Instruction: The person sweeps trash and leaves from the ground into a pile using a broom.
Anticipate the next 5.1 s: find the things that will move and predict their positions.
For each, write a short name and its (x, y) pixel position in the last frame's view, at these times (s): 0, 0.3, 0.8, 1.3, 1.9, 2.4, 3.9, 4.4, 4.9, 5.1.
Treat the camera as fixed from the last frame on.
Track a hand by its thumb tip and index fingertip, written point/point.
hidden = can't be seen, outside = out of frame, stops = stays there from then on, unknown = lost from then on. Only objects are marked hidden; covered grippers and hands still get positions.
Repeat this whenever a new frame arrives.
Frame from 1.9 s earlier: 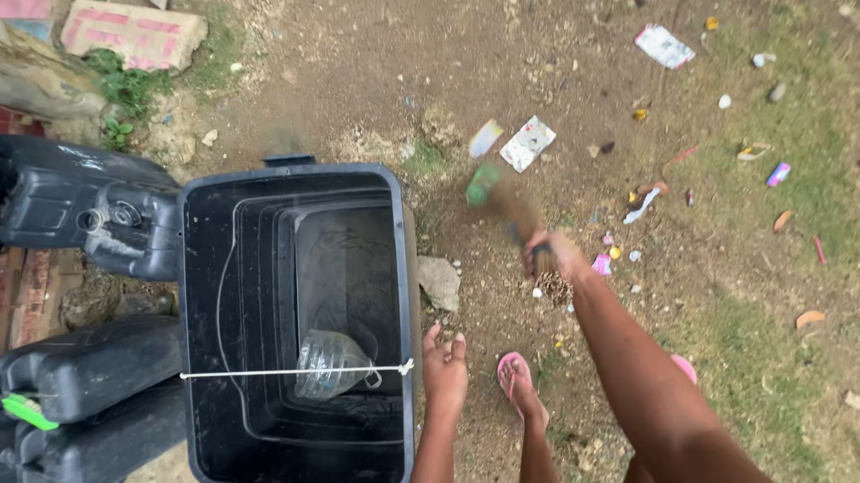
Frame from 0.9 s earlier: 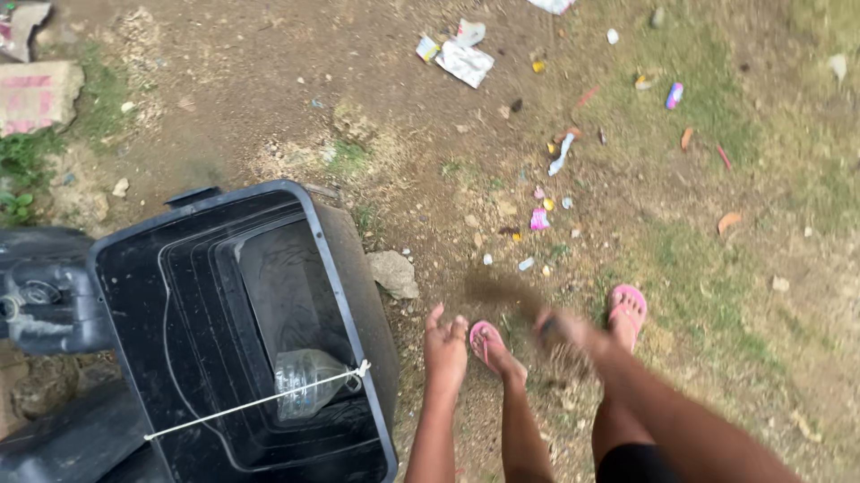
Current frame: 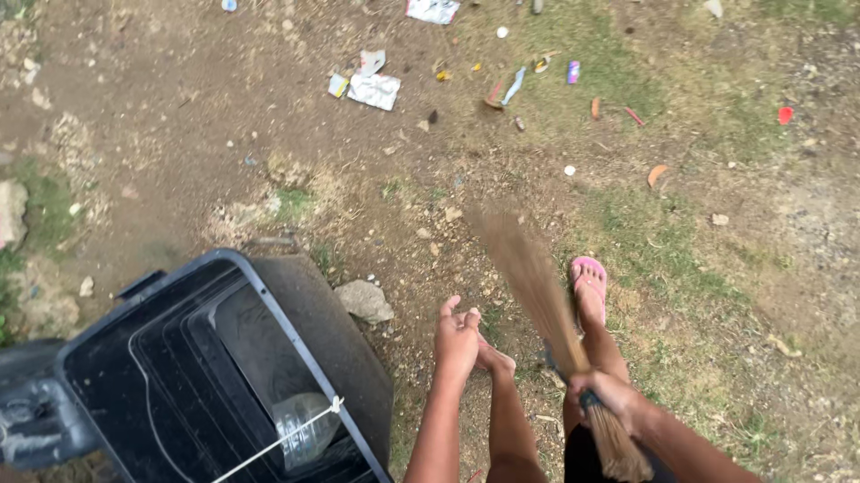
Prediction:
stick broom: (554, 329) (587, 206) (552, 162) (675, 269) (702, 122) (626, 90) outside outside outside outside
pale blue wrapper strip: (513, 86) (513, 86) (513, 86) outside outside stops
small purple wrapper: (572, 72) (572, 72) (572, 72) (572, 72) outside outside outside stops
red bottle cap: (785, 115) (785, 115) (785, 115) (785, 115) (785, 115) (785, 115) outside outside stops
left hand: (474, 311)/(459, 298) (478, 308)/(464, 295) (484, 258)/(474, 246) (577, 167)/(568, 163) (599, 123)/(581, 118) (650, 73)/(625, 59) (823, 6)/outside outside outside outside
right hand: (576, 368)/(573, 369) (582, 268)/(578, 274) (555, 174)/(547, 187) (628, 263)/(621, 274) (669, 217)/(657, 201) (606, 131)/(596, 134) (826, 33)/(801, 43) outside/(714, 2) outside outside

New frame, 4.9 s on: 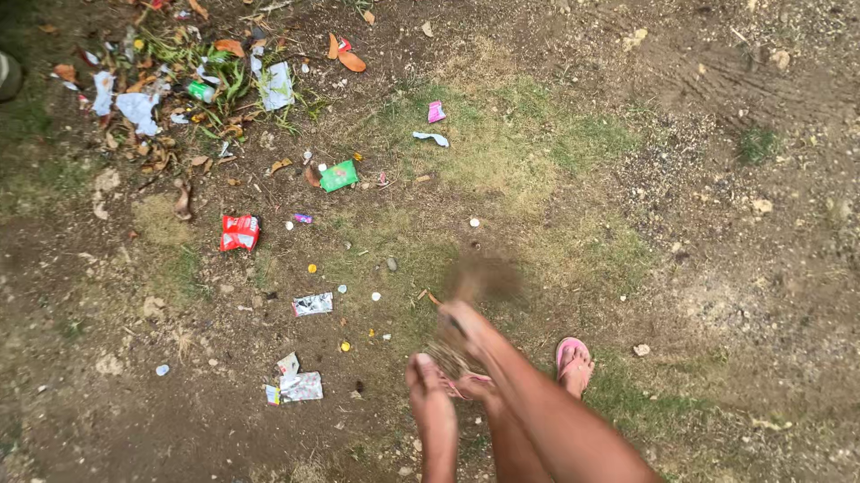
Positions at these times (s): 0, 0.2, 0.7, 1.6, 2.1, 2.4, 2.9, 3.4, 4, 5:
stick broom: (468, 295) (402, 235) (315, 270) (376, 286) (321, 303) (379, 458) (290, 482) (214, 366) (164, 243) (89, 437)
large silver wrapper: (301, 388) (301, 388) (301, 388) (301, 388) (301, 388) (301, 388) (159, 375) (117, 372) (71, 214) outside
white printed wrapper: (312, 305) (312, 305) (312, 305) (312, 305) (250, 265) (251, 262) (251, 262) (251, 262) hidden hidden
red snack packet: (239, 232) (239, 232) (239, 232) (239, 232) (239, 232) (239, 232) (239, 232) (239, 232) (221, 173) (236, 15)
left hand: (426, 360)/(416, 350) (365, 362)/(366, 351) (286, 401)/(298, 387) (322, 404)/(337, 395) (292, 460)/(312, 447) outside/(286, 473) outside outside (82, 433)/(104, 423) outside
right hand: (441, 308)/(442, 309) (420, 299)/(430, 301) (334, 328)/(338, 331) (414, 338)/(423, 341) (363, 356)/(366, 355) (365, 454)/(371, 465) outside (249, 413)/(253, 412) (187, 264)/(193, 271) (128, 393)/(127, 399)

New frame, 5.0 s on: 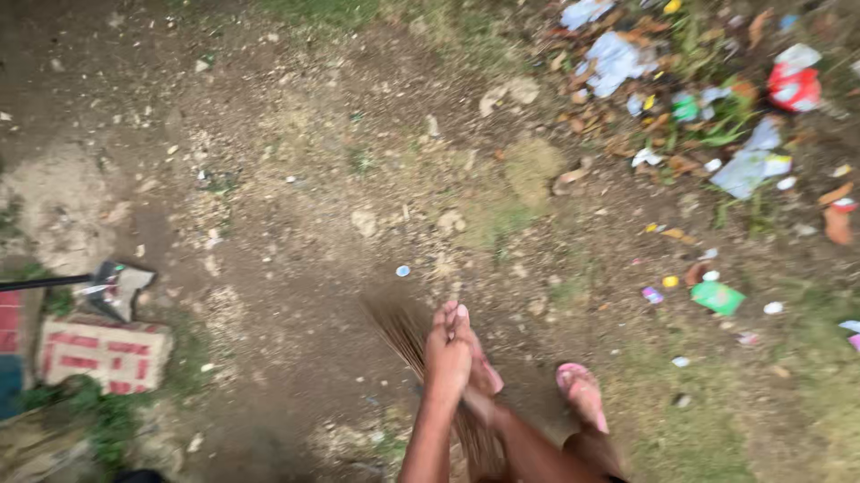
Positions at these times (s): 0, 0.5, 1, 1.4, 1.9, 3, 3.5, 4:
stick broom: (419, 352) (411, 321) (455, 249) (596, 161) (675, 182) (755, 427) (719, 237) (710, 312)
left hand: (461, 313)/(456, 304) (379, 300)/(380, 292) (449, 252)/(446, 246) (538, 187)/(530, 184) (646, 146)/(632, 142) (786, 226)/(766, 220) (821, 227)/(807, 209) (813, 251)/(798, 239)
right hand: (481, 352)/(478, 358) (422, 343)/(412, 352) (455, 277)/(447, 281) (587, 211)/(584, 217) (662, 208)/(654, 211) (720, 386)/(700, 390) (681, 285)/(674, 285) (678, 292)/(667, 290)

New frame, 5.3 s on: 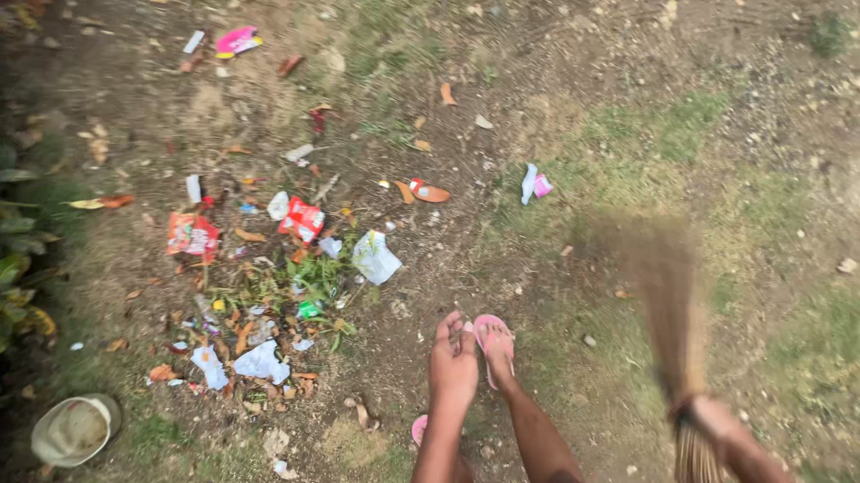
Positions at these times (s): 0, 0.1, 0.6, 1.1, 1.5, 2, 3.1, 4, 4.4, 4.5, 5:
stick broom: (677, 349) (710, 345) (607, 325) (472, 273) (532, 249) (387, 293) (269, 2) outside outside outside outside
small pink wrapper: (542, 186) (542, 186) (542, 186) (436, 193) (353, 171) (361, 149) stops
pale blue wrapper strip: (528, 182) (528, 182) (528, 182) (400, 207) (217, 197) stops
left hand: (466, 327)/(455, 312) (472, 324)/(460, 310) (495, 302)/(483, 289) (470, 310)/(460, 295) (419, 325)/(408, 314) (397, 337)/(401, 327) outside outside outside outside outside
right hand: (664, 402)/(666, 405) (683, 384)/(685, 383) (659, 390)/(651, 403) (474, 317)/(476, 320) (522, 302)/(521, 301) (463, 330)/(460, 329) unknown

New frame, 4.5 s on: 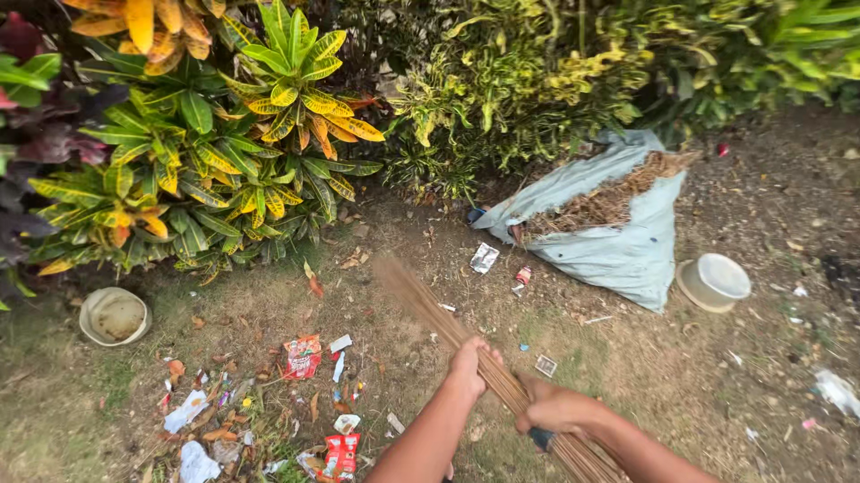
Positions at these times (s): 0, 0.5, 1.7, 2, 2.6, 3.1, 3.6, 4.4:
stick broom: (490, 369) (443, 278) (489, 213) (482, 216) (489, 241) (465, 200) (478, 194) (457, 251)
dark red wrapper: hidden hidden (370, 185) (368, 199) (368, 199) (368, 199) (368, 199) (357, 211)
left hand: (482, 338)/(483, 344) (450, 276)/(455, 282) (416, 236)/(409, 238) (422, 228)/(414, 229) (420, 232)/(414, 234) (408, 230)/(404, 229) (405, 228)/(400, 227) (396, 233)/(391, 233)
right hand: (520, 426)/(513, 377) (490, 298)/(481, 295) (538, 217)/(537, 212) (510, 225)/(514, 224) (528, 239)/(523, 237) (471, 208)/(474, 209) (492, 205)/(494, 204) (494, 233)/(493, 230)

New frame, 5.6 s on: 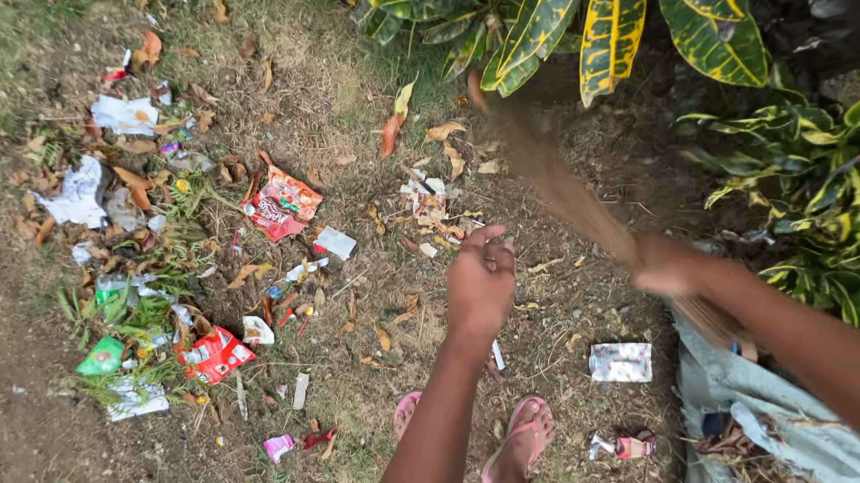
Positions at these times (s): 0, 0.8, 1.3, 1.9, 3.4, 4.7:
stick broom: (598, 221) (597, 272) (562, 310) (499, 405) outside outside
rectangular foil packet: (621, 362) (621, 362) (621, 362) (621, 362) (546, 369) (197, 412)
pink and yellow wrapper: (459, 398) (459, 398) (459, 398) (459, 398) hidden (473, 430)
left hand: (506, 253)/(502, 237) (462, 280)/(460, 260) (441, 296)/(440, 271) (449, 338)/(449, 313) outside outside
right hand: (651, 281)/(654, 270) (675, 347)/(668, 280) (633, 390)/(621, 352) outside/(626, 461) outside outside

